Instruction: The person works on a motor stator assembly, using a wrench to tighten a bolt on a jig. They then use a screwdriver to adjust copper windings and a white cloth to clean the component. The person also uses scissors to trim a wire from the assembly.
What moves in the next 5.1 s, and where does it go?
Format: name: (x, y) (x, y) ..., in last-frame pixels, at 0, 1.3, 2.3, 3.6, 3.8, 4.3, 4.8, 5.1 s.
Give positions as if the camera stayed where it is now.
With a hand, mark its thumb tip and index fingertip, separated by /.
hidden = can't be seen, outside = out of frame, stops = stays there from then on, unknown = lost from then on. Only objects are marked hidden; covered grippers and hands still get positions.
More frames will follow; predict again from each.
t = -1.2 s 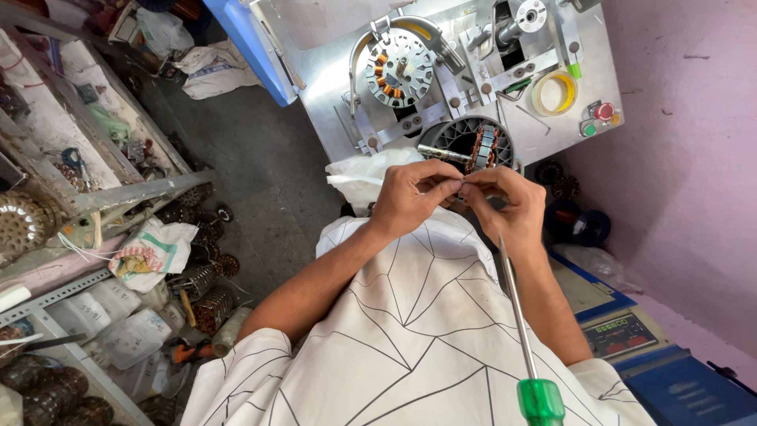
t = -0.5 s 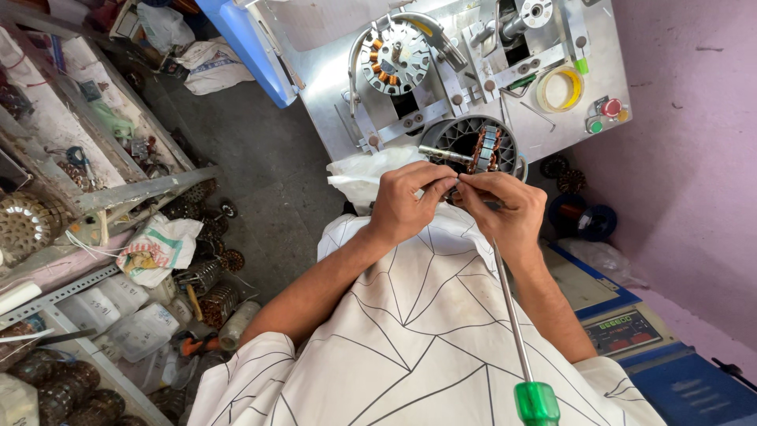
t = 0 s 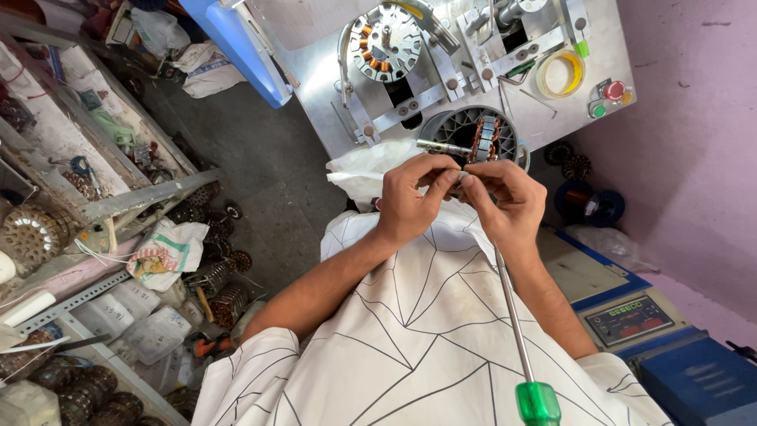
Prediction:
green-handled screwdriver: (523, 349) (523, 349) (523, 349) (523, 349) (523, 349) (523, 349) (523, 349) (543, 306)
copper-wound stator with shaft: (485, 140) (485, 140) (485, 140) (487, 157) (488, 154) (485, 155) (490, 145) (486, 147)
small white insulation paper piece: (462, 174) (472, 196) (490, 173) (499, 154) (498, 155) hidden hidden hidden
left hand: (455, 173)/(455, 169) (464, 196)/(469, 187) (478, 184)/(489, 164) (481, 153)/(504, 139) (480, 164)/(502, 140) (477, 164)/(501, 136) (482, 186)/(514, 111) (486, 190)/(518, 106)
right hand: (464, 179)/(469, 172) (477, 201)/(479, 194) (491, 179)/(500, 167) (501, 160)/(507, 154) (504, 158)/(507, 152) (496, 153)/(502, 145) (479, 251)/(508, 202) (523, 249)/(553, 248)

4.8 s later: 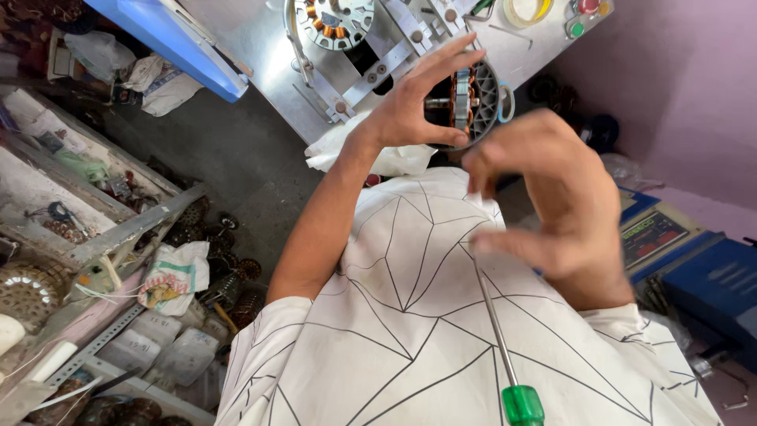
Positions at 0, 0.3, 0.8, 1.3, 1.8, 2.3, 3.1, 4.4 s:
green-handled screwdriver: (504, 351) (559, 255) (516, 120) (504, 114) (531, 87) (522, 87) (520, 87) hidden
copper-wound stator with shaft: (462, 99) (460, 103) (457, 107) (460, 111) (460, 106) (458, 114) (459, 112) (465, 101)
left hand: (464, 145)/(479, 56) (469, 149)/(482, 50) (450, 113)/(474, 65) (452, 111)/(471, 83) (471, 151)/(476, 57) (453, 119)/(475, 92) (454, 119)/(472, 96) (406, 153)/(407, 154)
right hand: (466, 218)/(484, 158) (511, 206)/(542, 198) (496, 113)/(577, 108) (484, 109)/(533, 103) (503, 82)/(571, 62) (499, 90)/(557, 56) (496, 91)/(557, 51) (484, 101)/(506, 84)

